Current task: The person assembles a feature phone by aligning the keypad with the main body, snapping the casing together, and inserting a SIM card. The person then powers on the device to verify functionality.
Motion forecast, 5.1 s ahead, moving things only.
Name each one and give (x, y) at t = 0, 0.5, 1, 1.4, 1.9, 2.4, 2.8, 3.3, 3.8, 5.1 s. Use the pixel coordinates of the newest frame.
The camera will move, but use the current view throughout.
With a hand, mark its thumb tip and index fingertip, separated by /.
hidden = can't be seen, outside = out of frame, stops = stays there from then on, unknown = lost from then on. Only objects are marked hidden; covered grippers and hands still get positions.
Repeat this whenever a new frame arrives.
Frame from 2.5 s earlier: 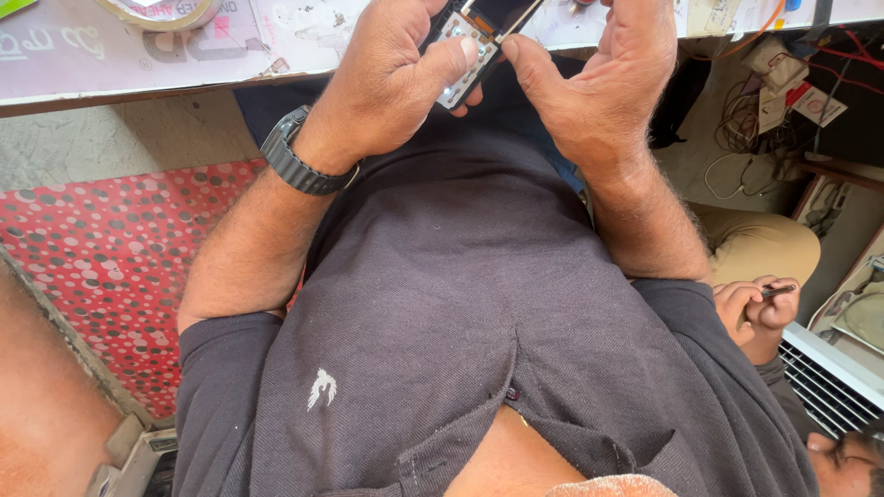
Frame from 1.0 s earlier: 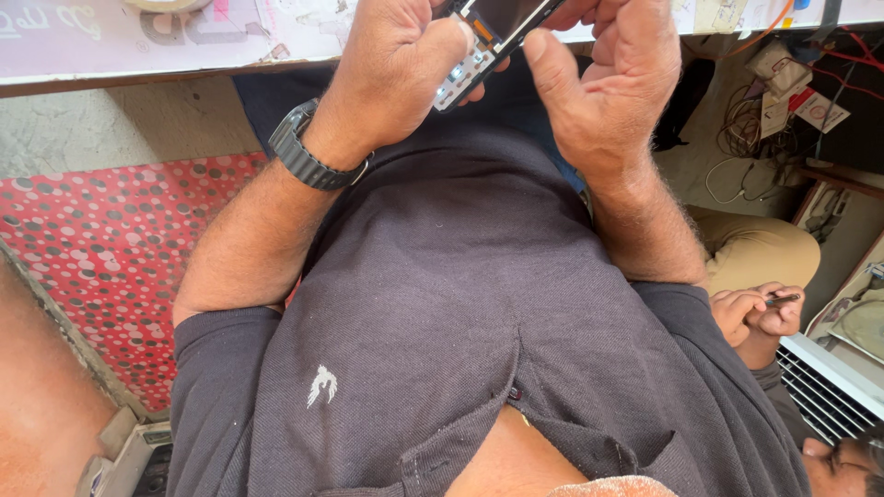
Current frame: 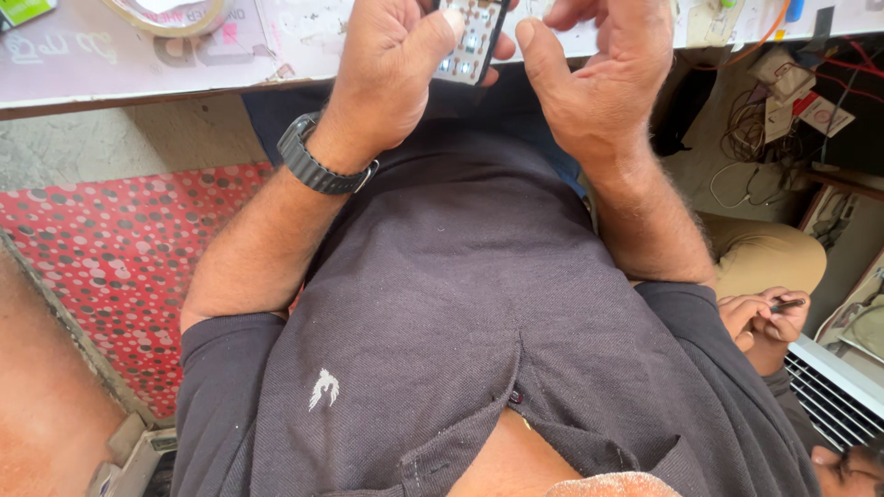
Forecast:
left hand: (455, 9)/(495, 4) (459, 11)/(498, 10) (466, 17)/(491, 25) (460, 26)/(489, 38) (474, 26)/outside (475, 27)/outside (475, 24)/outside (443, 12)/(481, 10) (439, 7)/(459, 45) (457, 20)/(461, 17)
right hand: (520, 20)/outside (518, 7)/outside (521, 15)/outside (518, 21)/outside (503, 37)/outside (510, 27)/outside (524, 12)/outside (532, 16)/outside (498, 14)/(491, 9) (515, 27)/(504, 32)

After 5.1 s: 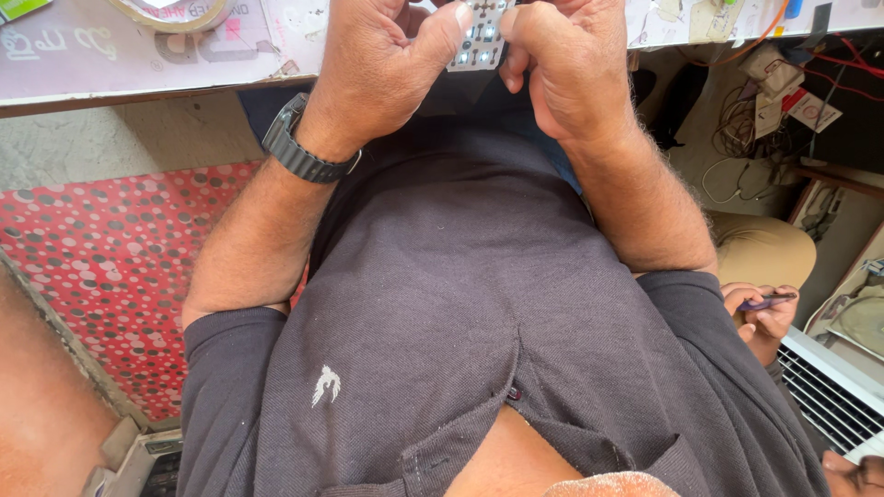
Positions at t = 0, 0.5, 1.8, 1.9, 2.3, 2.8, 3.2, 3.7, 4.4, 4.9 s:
feature phone body with exposed keypad board: (481, 28) (484, 6) outside outside outside outside outside outside outside outside
left hand: (459, 15)/(463, 13) (463, 15)/outside outside outside outside outside outside outside outside outside
right hand: (517, 23)/(506, 28) (524, 32)/(505, 2) outside outside outside outside outside (560, 16)/outside outside/(518, 1) outside/(523, 0)

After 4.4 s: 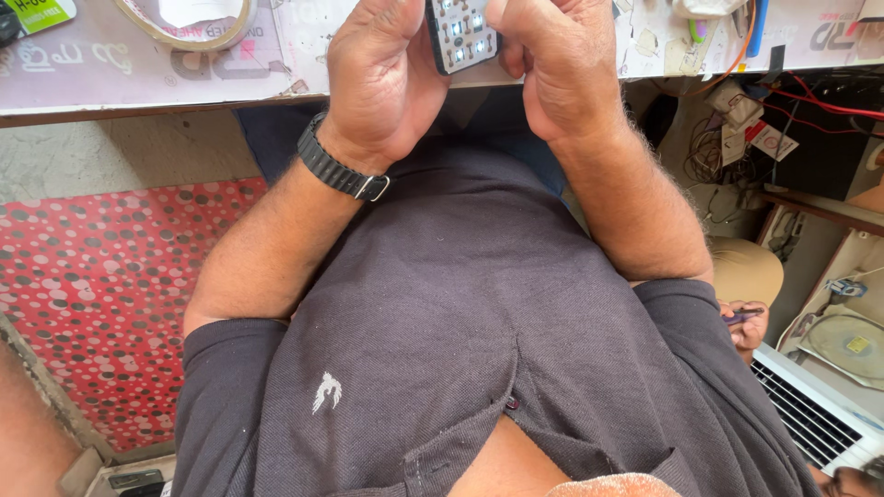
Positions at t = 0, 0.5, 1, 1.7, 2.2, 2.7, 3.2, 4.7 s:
feature phone body with exposed keypad board: (461, 28) (469, 29) (469, 29) (472, 30) (470, 24) (470, 20) (472, 24) (473, 13)
left hand: outside/(438, 8) outside/(450, 11) outside/(447, 7) outside/(451, 9) outside outside outside/(454, 0) outside

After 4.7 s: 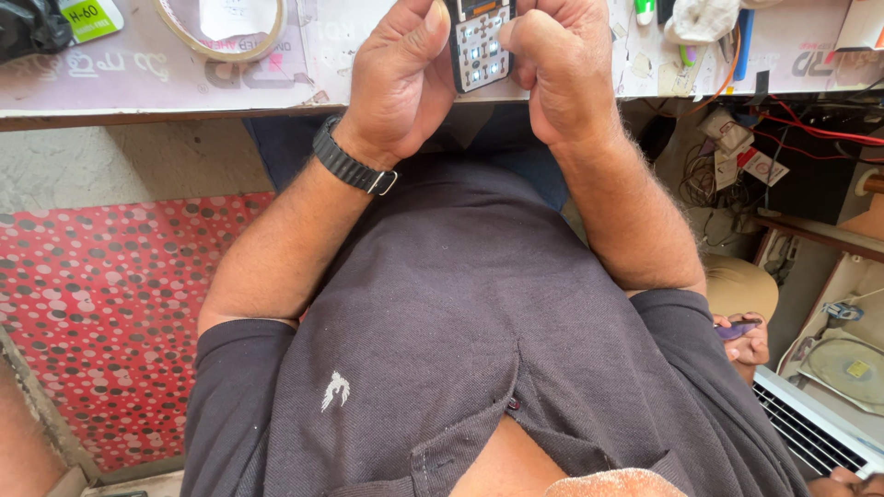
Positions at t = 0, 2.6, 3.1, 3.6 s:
feature phone body with exposed keypad board: (481, 36) (456, 53) (460, 61) (462, 61)
left hand: (428, 13)/outside (448, 62)/(480, 26) (453, 66)/(485, 22) (453, 63)/(482, 37)
right hand: (514, 38)/(525, 51) (608, 46)/(637, 61) unknown

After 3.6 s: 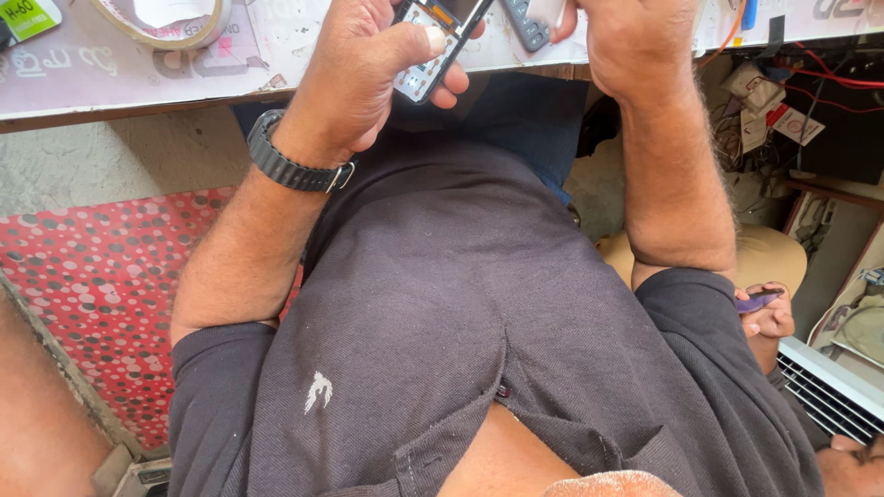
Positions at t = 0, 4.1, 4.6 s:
feature phone body with exposed keypad board: (438, 30) hidden (385, 46)

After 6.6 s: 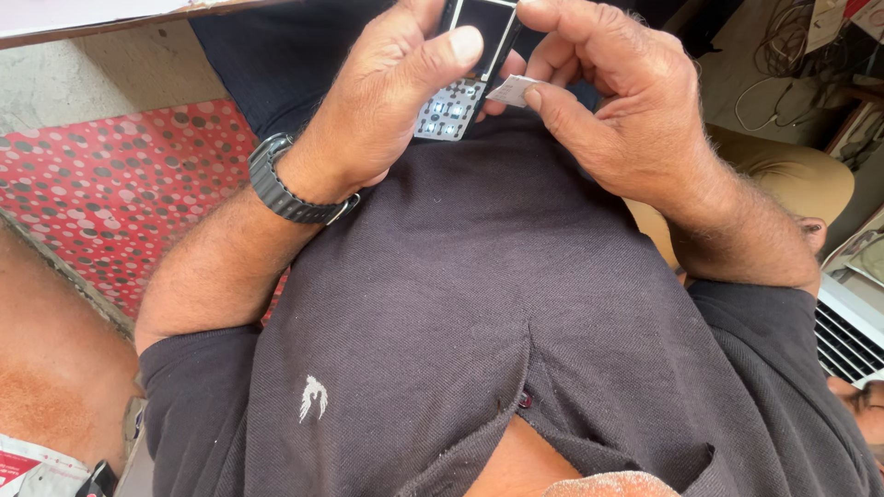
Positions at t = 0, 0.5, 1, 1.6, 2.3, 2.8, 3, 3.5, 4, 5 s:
feature phone body with exposed keypad board: (464, 66) (467, 71) (467, 76) (465, 77) (462, 83) (462, 80) (463, 79) (463, 80) (464, 79) (460, 85)
small white printed card: (514, 91) (512, 96) (513, 103) (510, 105) (521, 35) (525, 25) (530, 23) (532, 28) (537, 34) (532, 24)
left hand: (463, 37)/(497, 7) outside/(499, 48) outside/(497, 64) (454, 4)/(493, 61) (452, 12)/(507, 34) (453, 12)/(505, 36) (448, 7)/(502, 29) (447, 1)/(499, 29) (457, 1)/(502, 27) (453, 14)/(498, 28)
right hand: (532, 87)/(533, 18) (530, 91)/(529, 31) (529, 92)/(529, 45) (532, 97)/(525, 48) (554, 34)/(558, 18) (579, 28)/(573, 19) (584, 29)/(575, 16) (579, 30)/(576, 13) (576, 29)/(578, 7) (576, 25)/outside

